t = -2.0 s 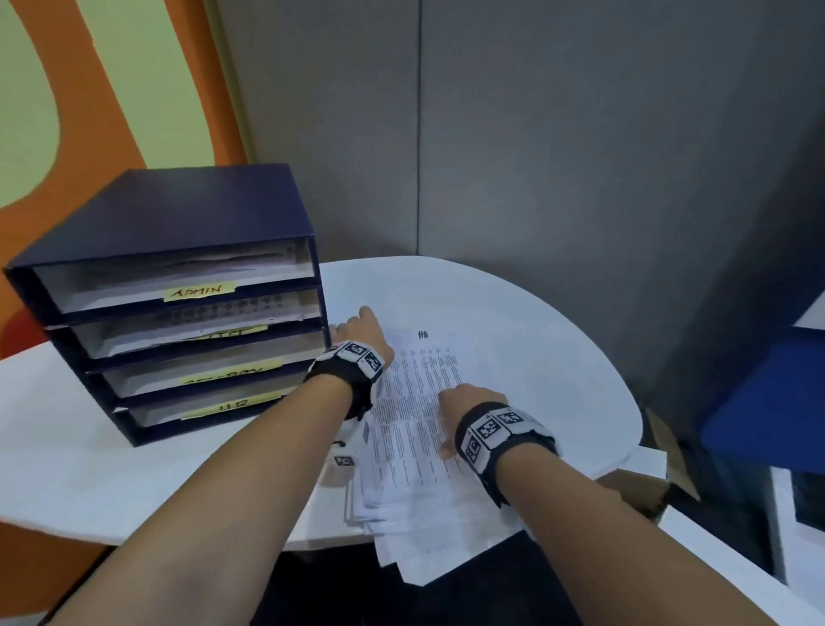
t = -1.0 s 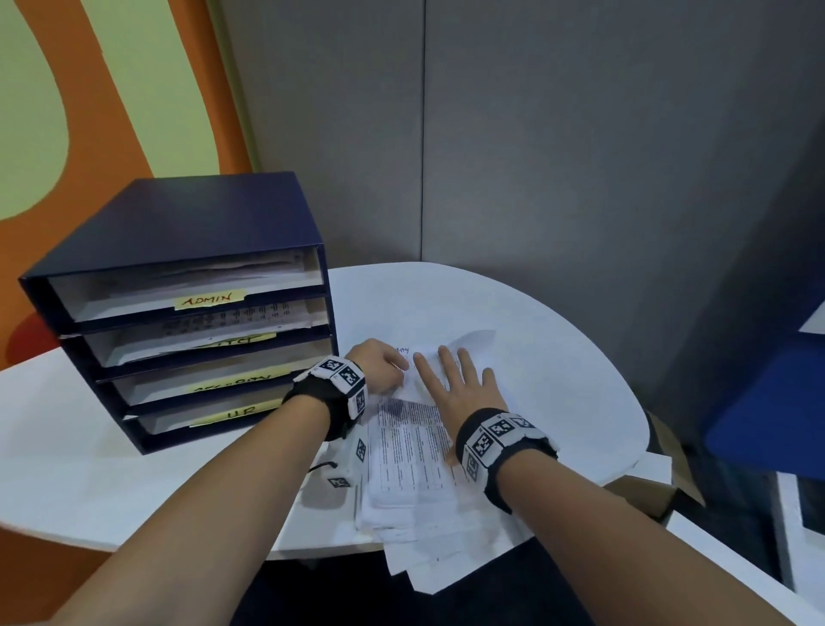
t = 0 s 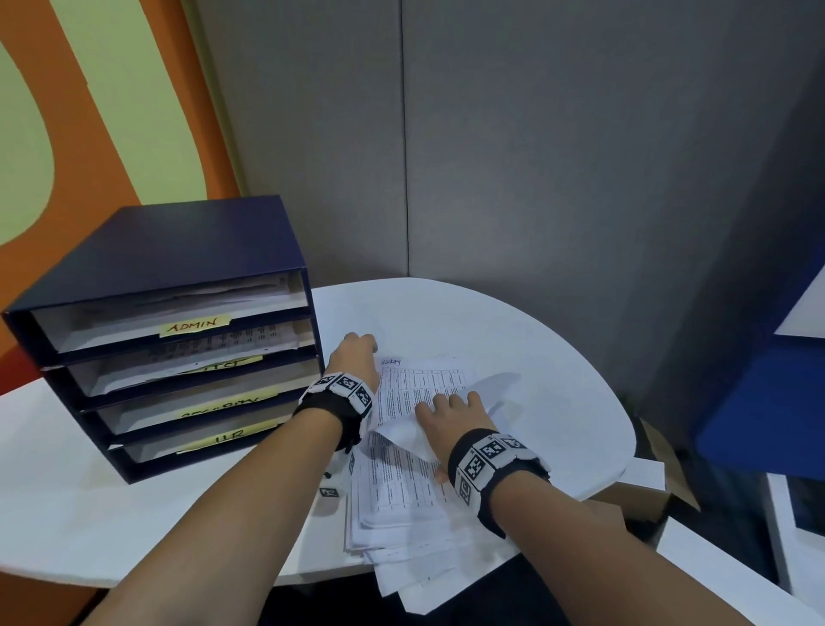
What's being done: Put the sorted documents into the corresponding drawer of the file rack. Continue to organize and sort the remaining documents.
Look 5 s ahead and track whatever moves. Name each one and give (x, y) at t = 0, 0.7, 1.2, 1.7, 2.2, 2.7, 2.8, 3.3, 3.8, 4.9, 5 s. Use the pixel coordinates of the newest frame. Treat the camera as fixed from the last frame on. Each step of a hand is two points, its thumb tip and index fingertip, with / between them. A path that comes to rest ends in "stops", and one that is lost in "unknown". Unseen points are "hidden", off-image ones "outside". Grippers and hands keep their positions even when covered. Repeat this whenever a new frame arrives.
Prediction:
printed sheets marked Security: (420, 382) (374, 316) (331, 267) (352, 492) (232, 497) (204, 429) (208, 423) (211, 398) hidden hidden hidden
printed table sheets marked HR: (415, 465) (396, 470) (360, 427) (360, 427) (360, 427) (360, 427) (360, 427) (360, 427) (360, 427) (459, 452) (465, 442)
left hand: (365, 366)/(371, 352) (321, 223)/(325, 233) (196, 136)/(210, 140) (258, 410)/(256, 435) (153, 414)/(150, 428) (142, 418)/(123, 452) (153, 403)/(122, 442) (150, 417)/(158, 418) (219, 408)/(228, 400) (394, 463)/(389, 449) (387, 462)/(391, 449)
right hand: (442, 447)/(432, 408) (432, 439)/(407, 383) (435, 322)/(434, 311) (376, 394)/(385, 390) (279, 435)/(293, 445) (275, 408)/(286, 415) (288, 420)/(297, 417) (276, 397)/(273, 395) (386, 373)/(372, 378) (538, 423)/(531, 442) (542, 413)/(528, 420)

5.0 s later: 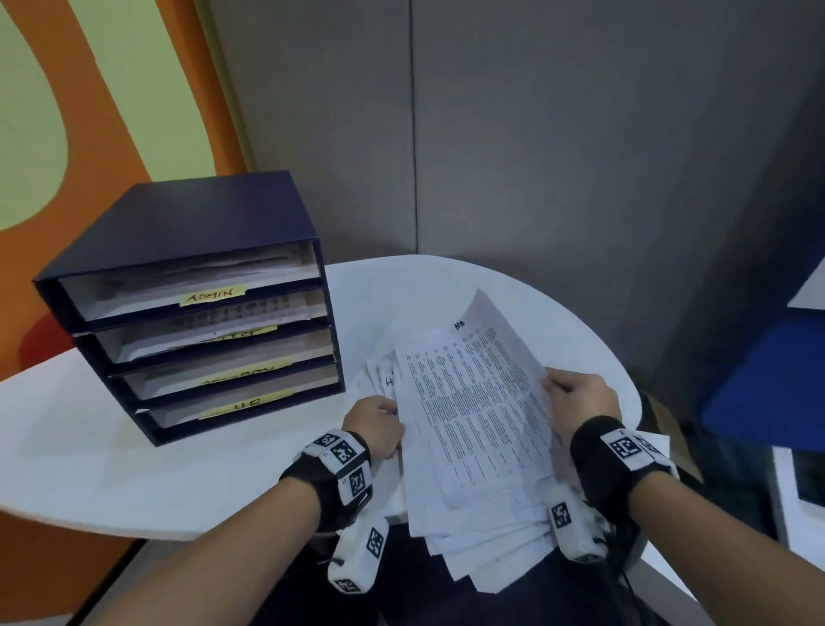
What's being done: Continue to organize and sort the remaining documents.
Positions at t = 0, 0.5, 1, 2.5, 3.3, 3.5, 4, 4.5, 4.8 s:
printed sheets marked Security: hidden hidden hidden (466, 373) (481, 349) (479, 342) (455, 296) (410, 166) (415, 284)
printed table sheets marked HR: (474, 403) (486, 342) (426, 390) (480, 466) (475, 455) (469, 446) (458, 411) (440, 389) (439, 363)
left hand: (398, 429)/(402, 416) (397, 407)/(386, 393) (351, 384)/(361, 393) (397, 369)/(431, 362) (415, 316)/(428, 313) (416, 302)/(428, 298) (389, 215)/(396, 219) (269, 88)/(297, 68) (292, 196)/(312, 193)
right hand: (549, 381)/(536, 388) (564, 335)/(556, 341) (512, 366)/(499, 368) (512, 437)/(474, 387) (496, 444)/(470, 391) (493, 446)/(467, 392) (500, 448)/(462, 385) (499, 435)/(473, 359) (471, 376)/(532, 313)

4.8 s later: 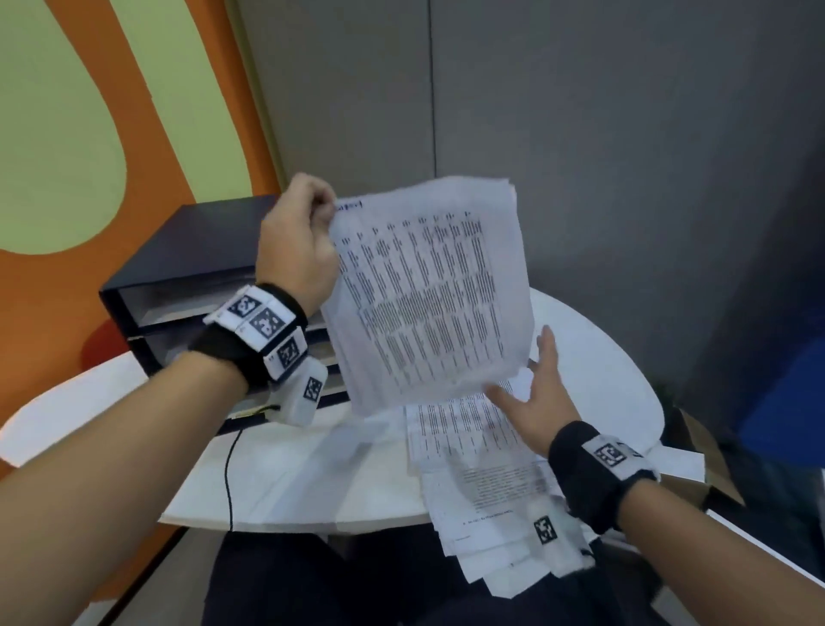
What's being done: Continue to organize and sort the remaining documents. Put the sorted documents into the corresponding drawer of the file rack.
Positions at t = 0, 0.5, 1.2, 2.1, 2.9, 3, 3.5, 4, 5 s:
printed sheets marked Security: (428, 294) (404, 454) (253, 464) (266, 506) (288, 468) (283, 460) (276, 416) (264, 367) hidden
left hand: (316, 216)/(334, 212) (316, 360)/(326, 377) (172, 390)/(193, 400) (188, 456)/(199, 459) (224, 426)/(232, 436) (221, 426)/(234, 425) (226, 428)/(239, 430) (185, 369)/(201, 383) (398, 395)/(393, 383)
right hand: (484, 383)/(545, 323) (460, 388)/(451, 382) (318, 374)/(311, 378) (335, 443)/(332, 440) (309, 440)/(354, 414) (313, 423)/(336, 420) (333, 379)/(361, 372) (314, 370)/(333, 362) (468, 376)/(468, 366)

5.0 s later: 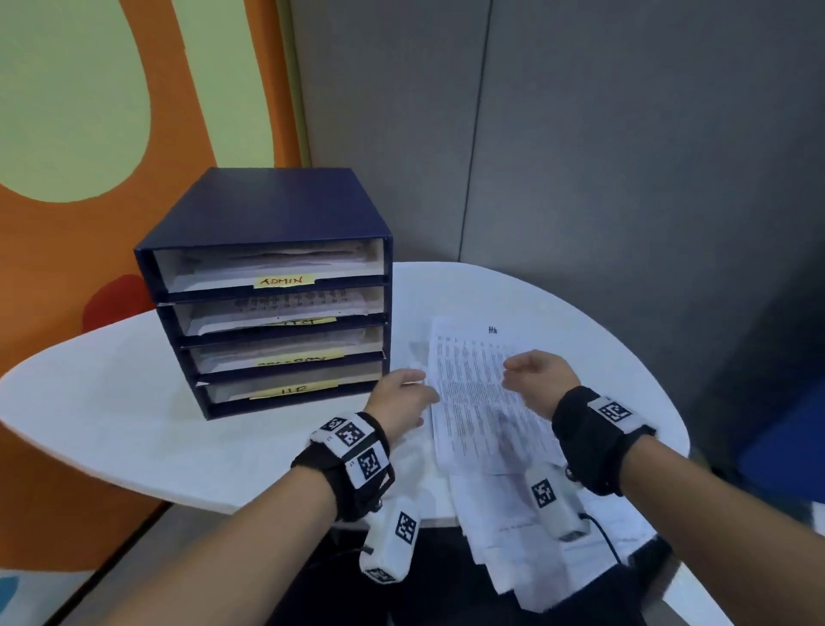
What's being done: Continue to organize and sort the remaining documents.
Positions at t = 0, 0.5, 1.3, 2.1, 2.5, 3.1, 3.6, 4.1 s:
printed table sheets marked HR: (483, 398) (497, 394) (522, 486) (549, 511) (554, 510) (556, 528) (555, 519) (566, 507)
loose stack of documents: (528, 523) (528, 523) (528, 523) (492, 386) (501, 387) (502, 402) (499, 396) (505, 412)
left hand: (435, 392)/(427, 379) (468, 419)/(456, 414) (467, 398)/(441, 371) (452, 399)/(425, 359) (454, 369)/(447, 371) (446, 375)/(427, 349) (443, 360)/(444, 356) (486, 394)/(479, 393)
right hand: (506, 380)/(506, 369) (543, 448)/(560, 415) (535, 475)/(555, 416) (566, 439)/(530, 424) (547, 425)/(521, 383) (539, 431)/(530, 430) (566, 435)/(532, 424) (552, 427)/(531, 365)

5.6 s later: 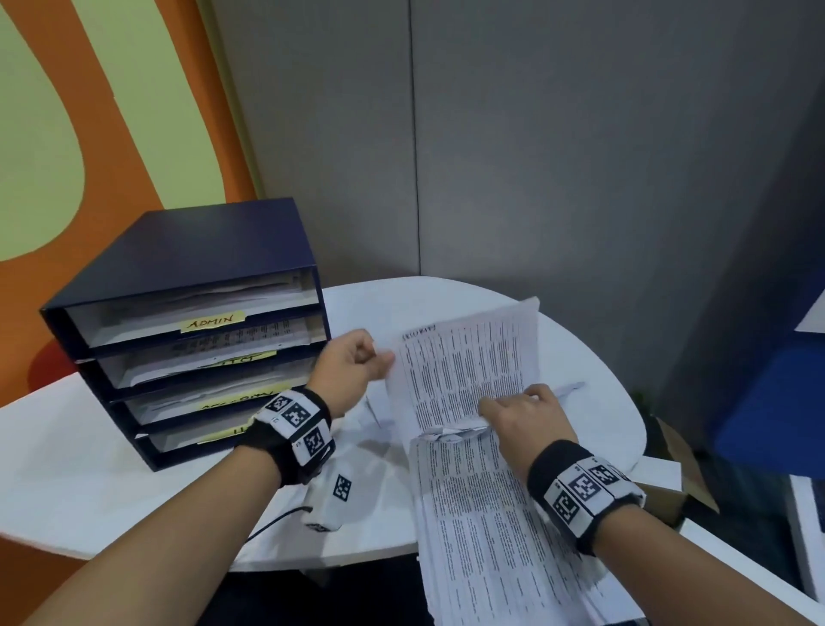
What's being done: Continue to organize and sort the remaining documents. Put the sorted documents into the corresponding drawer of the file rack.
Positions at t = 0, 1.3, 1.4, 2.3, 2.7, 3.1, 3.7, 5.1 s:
printed sheets marked Security: (467, 368) (359, 375) (361, 437) (236, 526) (249, 493) (248, 448) (233, 388) hidden
printed table sheets marked HR: (496, 523) (414, 415) (414, 415) (414, 415) (414, 415) (414, 415) (414, 415) (445, 419)
loose stack of documents: (445, 435) (484, 518) stops
left hand: (388, 356)/(372, 361) (227, 289)/(227, 305) (246, 336)/(242, 361) (137, 423)/(139, 443) (141, 410)/(161, 419) (169, 424)/(184, 433) (169, 407)/(179, 410) (397, 375)/(387, 388)
right hand: (514, 418)/(490, 420) (448, 330)/(506, 277) (433, 378)/(450, 336) (301, 451)/(307, 471) (342, 424)/(339, 408) (312, 387)/(323, 406) (302, 377)/(302, 390) (457, 465)/(457, 422)

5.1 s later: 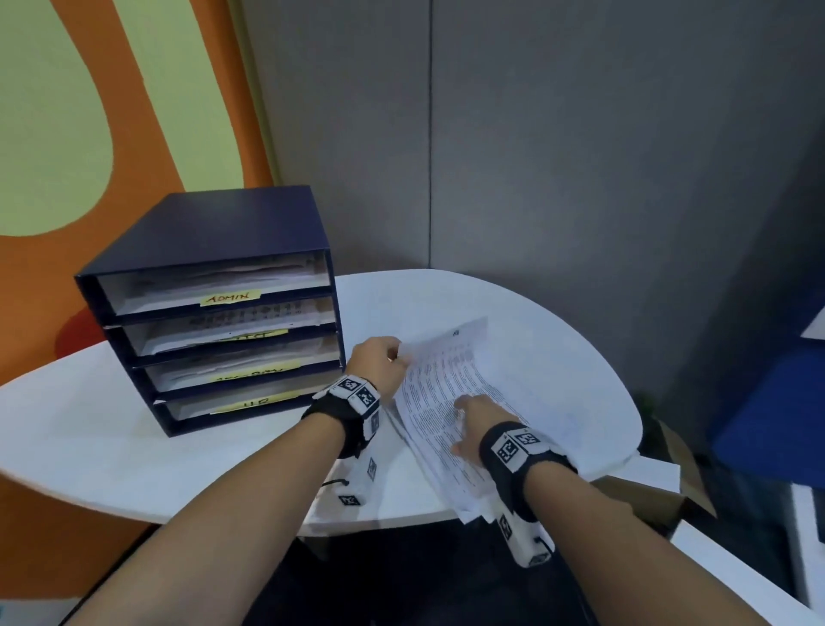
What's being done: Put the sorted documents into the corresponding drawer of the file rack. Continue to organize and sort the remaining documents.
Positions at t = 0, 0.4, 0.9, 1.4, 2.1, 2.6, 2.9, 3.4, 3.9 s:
printed table sheets marked HR: (445, 400) (406, 375) (319, 485) (261, 484) (245, 416) (240, 393) (253, 391) stops
loose stack of documents: (470, 503) (470, 503) (470, 503) (470, 503) (470, 503) (470, 503) (470, 503) (470, 503) (461, 437)
left hand: (401, 358)/(391, 370) (312, 306)/(324, 302) (240, 425)/(256, 436) (182, 432)/(192, 439) (204, 406)/(206, 414) (178, 409)/(184, 415) (208, 407)/(212, 409) (336, 414)/(338, 412) (415, 406)/(386, 386)
right hand: (455, 447)/(458, 407) (459, 359)/(513, 312) (378, 424)/(372, 415) (303, 448)/(338, 452) (317, 425)/(321, 431) (307, 374)/(310, 369) (324, 368)/(318, 381) (458, 388)/(466, 368) (518, 464)/(539, 448)

